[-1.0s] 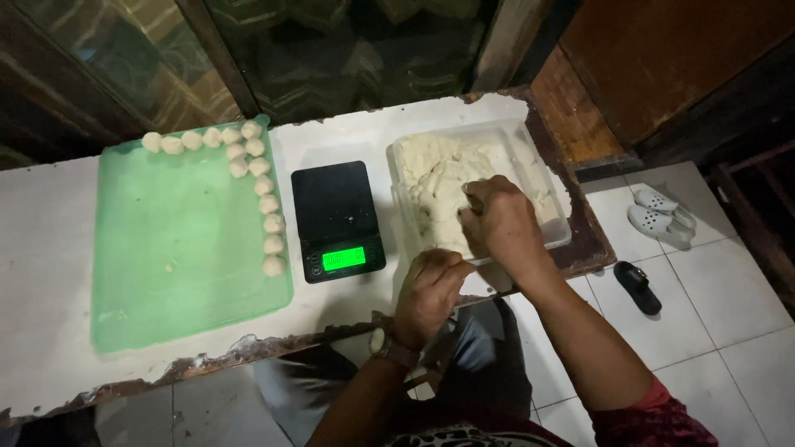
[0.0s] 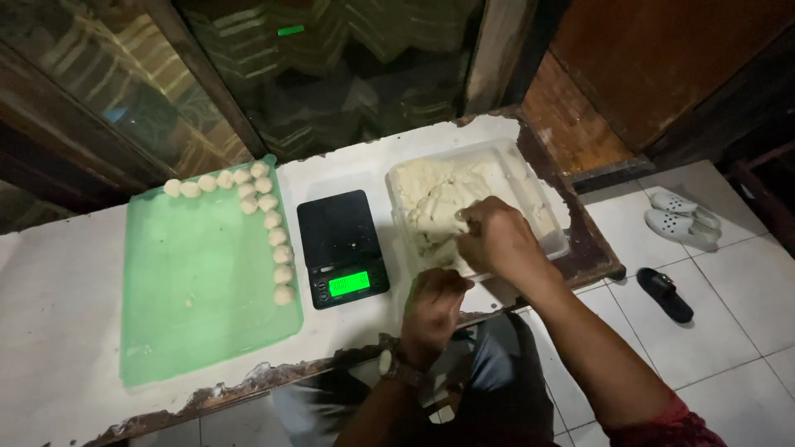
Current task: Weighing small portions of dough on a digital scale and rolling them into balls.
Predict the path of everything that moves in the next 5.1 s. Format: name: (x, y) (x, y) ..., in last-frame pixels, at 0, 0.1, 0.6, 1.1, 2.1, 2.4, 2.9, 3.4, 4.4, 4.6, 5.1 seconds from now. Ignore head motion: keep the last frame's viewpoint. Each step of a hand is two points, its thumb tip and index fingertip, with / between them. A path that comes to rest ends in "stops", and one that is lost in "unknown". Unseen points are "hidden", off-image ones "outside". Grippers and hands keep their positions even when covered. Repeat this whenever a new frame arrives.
small piece of white dough: hidden hidden (464, 226) (457, 228) (501, 197) (495, 208) (487, 216) (481, 230) (552, 174) (492, 224) (467, 256)
left hand: (464, 283)/(474, 278) (464, 283)/(472, 278) (464, 284)/(471, 277) (471, 287)/(470, 278) (463, 282)/(468, 279) (464, 284)/(468, 280) (467, 302)/(469, 279) (468, 297)/(470, 279) (464, 291)/(466, 273) (479, 282)/(462, 254) (453, 255)/(441, 241)
right hand: (464, 237)/(463, 215) (462, 235)/(461, 208) (473, 243)/(461, 228) (470, 245)/(465, 237) (491, 206)/(494, 188) (483, 224)/(479, 201) (477, 236)/(481, 216) (486, 247)/(473, 218) (557, 177)/(559, 163) (520, 221)/(499, 204) (498, 269)/(491, 246)

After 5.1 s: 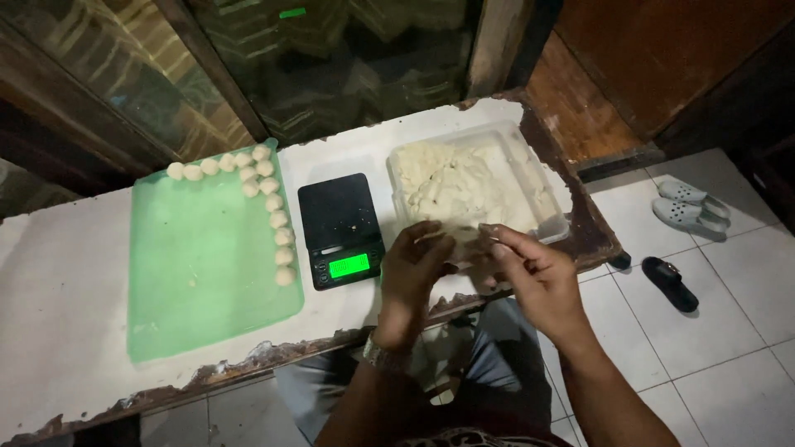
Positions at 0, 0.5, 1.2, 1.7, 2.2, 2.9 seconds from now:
small piece of white dough: (465, 238) (465, 264) (464, 279) (446, 287) (449, 279) (451, 275)
left hand: (451, 237)/(439, 224) (455, 246)/(462, 242) (463, 283)/(446, 280) (441, 286)/(439, 272) (449, 293)/(441, 272) (438, 278)/(433, 258)
right hand: (495, 250)/(489, 228) (488, 277)/(522, 221) (456, 297)/(464, 277) (459, 312)/(454, 259) (459, 283)/(460, 274) (465, 282)/(465, 271)

